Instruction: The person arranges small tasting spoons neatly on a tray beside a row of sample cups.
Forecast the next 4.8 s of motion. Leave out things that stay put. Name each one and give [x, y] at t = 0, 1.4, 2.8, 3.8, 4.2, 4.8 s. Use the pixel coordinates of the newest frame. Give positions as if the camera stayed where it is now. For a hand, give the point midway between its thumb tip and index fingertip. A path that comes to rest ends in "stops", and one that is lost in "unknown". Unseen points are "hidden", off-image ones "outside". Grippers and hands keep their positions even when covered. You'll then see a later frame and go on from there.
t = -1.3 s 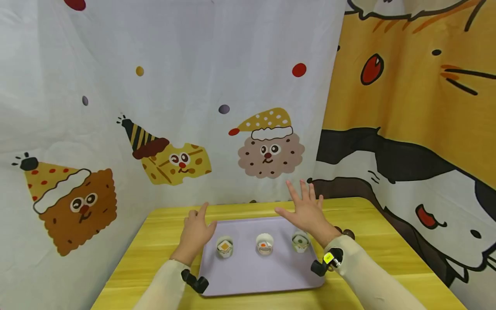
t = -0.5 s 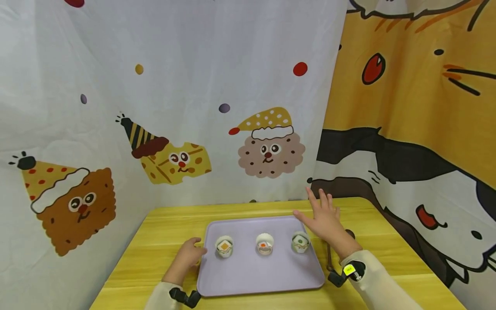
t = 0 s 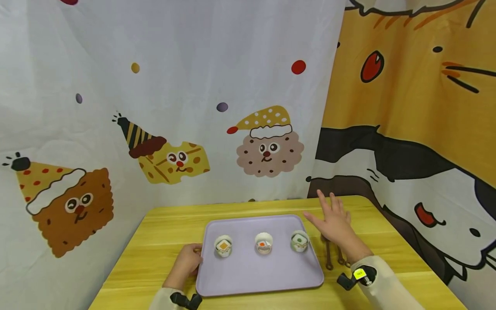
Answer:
brown plastic tasting spoon: [349, 237] [349, 237] [349, 240] [348, 237] [343, 236] [332, 235]
right hand: [315, 202] [357, 245] [354, 249] [353, 246] [348, 243] [336, 243]

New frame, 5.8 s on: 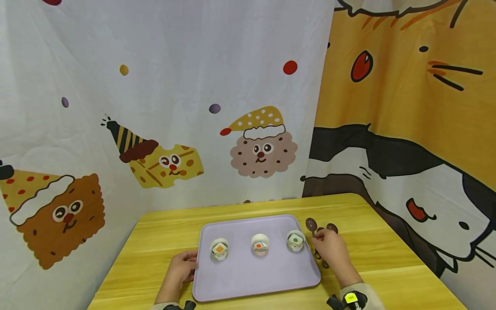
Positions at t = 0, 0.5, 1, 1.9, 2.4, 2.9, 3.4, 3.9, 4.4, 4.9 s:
brown plastic tasting spoon: [314, 233] [307, 235] [299, 234] [288, 234] [283, 236] [282, 240] [281, 244] [280, 247] stops
right hand: [317, 241] [311, 241] [303, 241] [291, 240] [286, 242] [284, 247] [283, 252] [282, 254] [282, 255] [284, 251]

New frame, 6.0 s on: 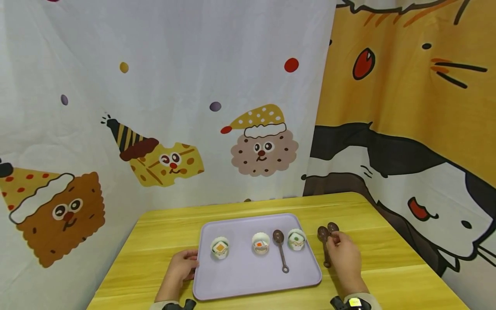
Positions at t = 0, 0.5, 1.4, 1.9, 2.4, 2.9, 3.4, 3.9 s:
brown plastic tasting spoon: [334, 231] [335, 238] [335, 239] [334, 236] [329, 233] [315, 233] [300, 232] [287, 233]
right hand: [334, 238] [340, 242] [340, 246] [340, 244] [333, 241] [318, 240] [305, 238] [291, 239]

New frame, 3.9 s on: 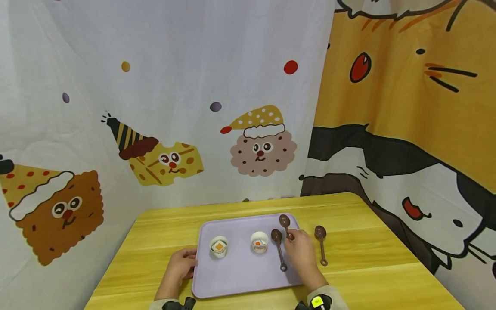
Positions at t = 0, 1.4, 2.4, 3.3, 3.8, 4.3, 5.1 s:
brown plastic tasting spoon: [287, 231] [252, 233] [244, 243] [243, 251] stops
right hand: [289, 238] [253, 241] [244, 253] [243, 259] [243, 257] [271, 237] [328, 249]

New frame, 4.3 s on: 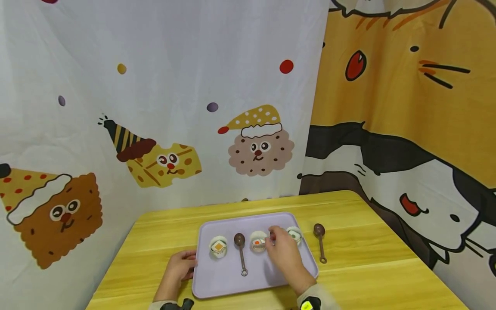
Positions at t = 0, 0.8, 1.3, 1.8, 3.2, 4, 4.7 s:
brown plastic tasting spoon: [321, 240] [320, 239] [321, 239] [318, 234] [271, 227] [241, 234] [216, 238]
right hand: [269, 236] [327, 246] [325, 252] [322, 247] [273, 240] [243, 246] [218, 251]

